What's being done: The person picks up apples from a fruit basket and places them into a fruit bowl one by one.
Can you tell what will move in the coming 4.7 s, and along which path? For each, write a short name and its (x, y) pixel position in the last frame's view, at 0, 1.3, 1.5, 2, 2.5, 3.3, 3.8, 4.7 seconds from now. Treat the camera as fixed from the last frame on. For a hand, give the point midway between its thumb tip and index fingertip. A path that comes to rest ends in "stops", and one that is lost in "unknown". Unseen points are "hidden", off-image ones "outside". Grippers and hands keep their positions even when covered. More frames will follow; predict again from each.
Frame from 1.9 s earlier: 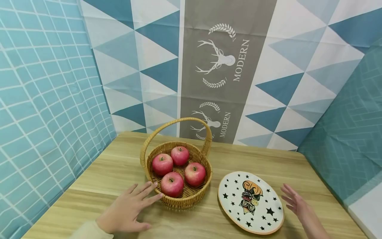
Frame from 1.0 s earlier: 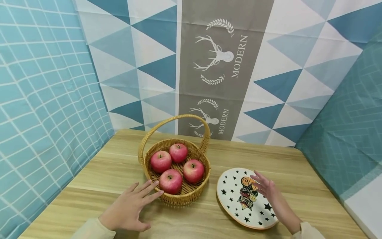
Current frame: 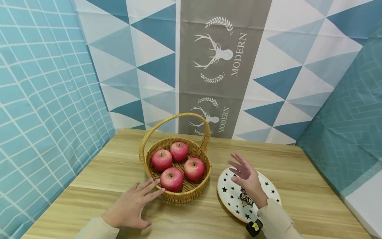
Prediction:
right hand: (230, 165) (192, 156) (190, 155) (185, 162) (187, 164) (187, 165) (185, 165) (187, 172)

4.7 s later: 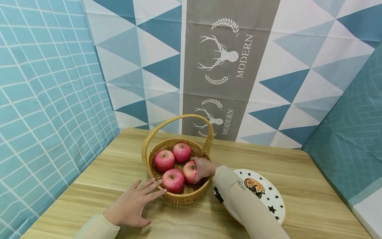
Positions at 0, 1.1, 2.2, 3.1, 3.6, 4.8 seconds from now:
red apple: (192, 172) (190, 170) (190, 162) (201, 164) (209, 163) (230, 164)
right hand: (189, 174) (188, 172) (188, 163) (198, 165) (205, 163) (226, 166)

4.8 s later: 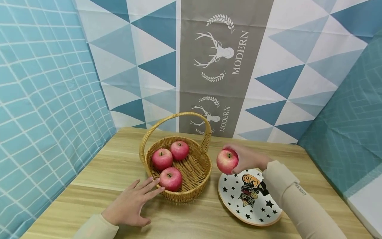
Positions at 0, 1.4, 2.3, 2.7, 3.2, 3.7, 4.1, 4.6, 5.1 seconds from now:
red apple: (227, 161) (257, 171) (265, 177) (264, 180) stops
right hand: (224, 163) (254, 171) (263, 178) (261, 180) (261, 182) stops

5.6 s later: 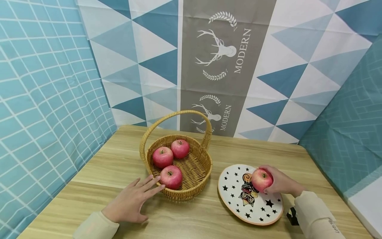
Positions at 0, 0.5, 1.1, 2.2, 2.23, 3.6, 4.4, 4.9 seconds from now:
right hand: (259, 181) (259, 176) (256, 170) (233, 162) (232, 162) (189, 161) (170, 168) (165, 173)

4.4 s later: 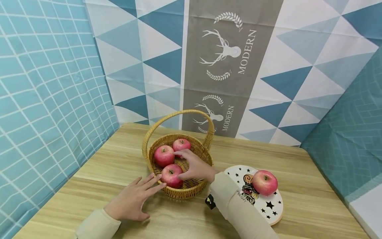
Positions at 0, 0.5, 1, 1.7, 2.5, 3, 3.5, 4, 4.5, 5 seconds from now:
red apple: (172, 176) (172, 176) (172, 176) (170, 176) (170, 177) (171, 174) (174, 175) (180, 171) (182, 170) (182, 167)
right hand: (171, 167) (167, 172) (163, 177) (164, 177) (164, 179) (169, 177) (172, 177) (177, 173) (179, 171) (178, 168)

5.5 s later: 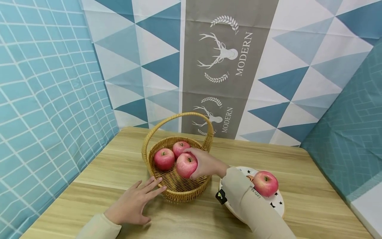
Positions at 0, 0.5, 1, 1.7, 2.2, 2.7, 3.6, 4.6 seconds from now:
red apple: (187, 165) (190, 166) (195, 166) (206, 165) (215, 165) (226, 165) (238, 165) (236, 171)
right hand: (183, 166) (186, 167) (190, 167) (201, 167) (210, 166) (223, 167) (235, 166) (233, 173)

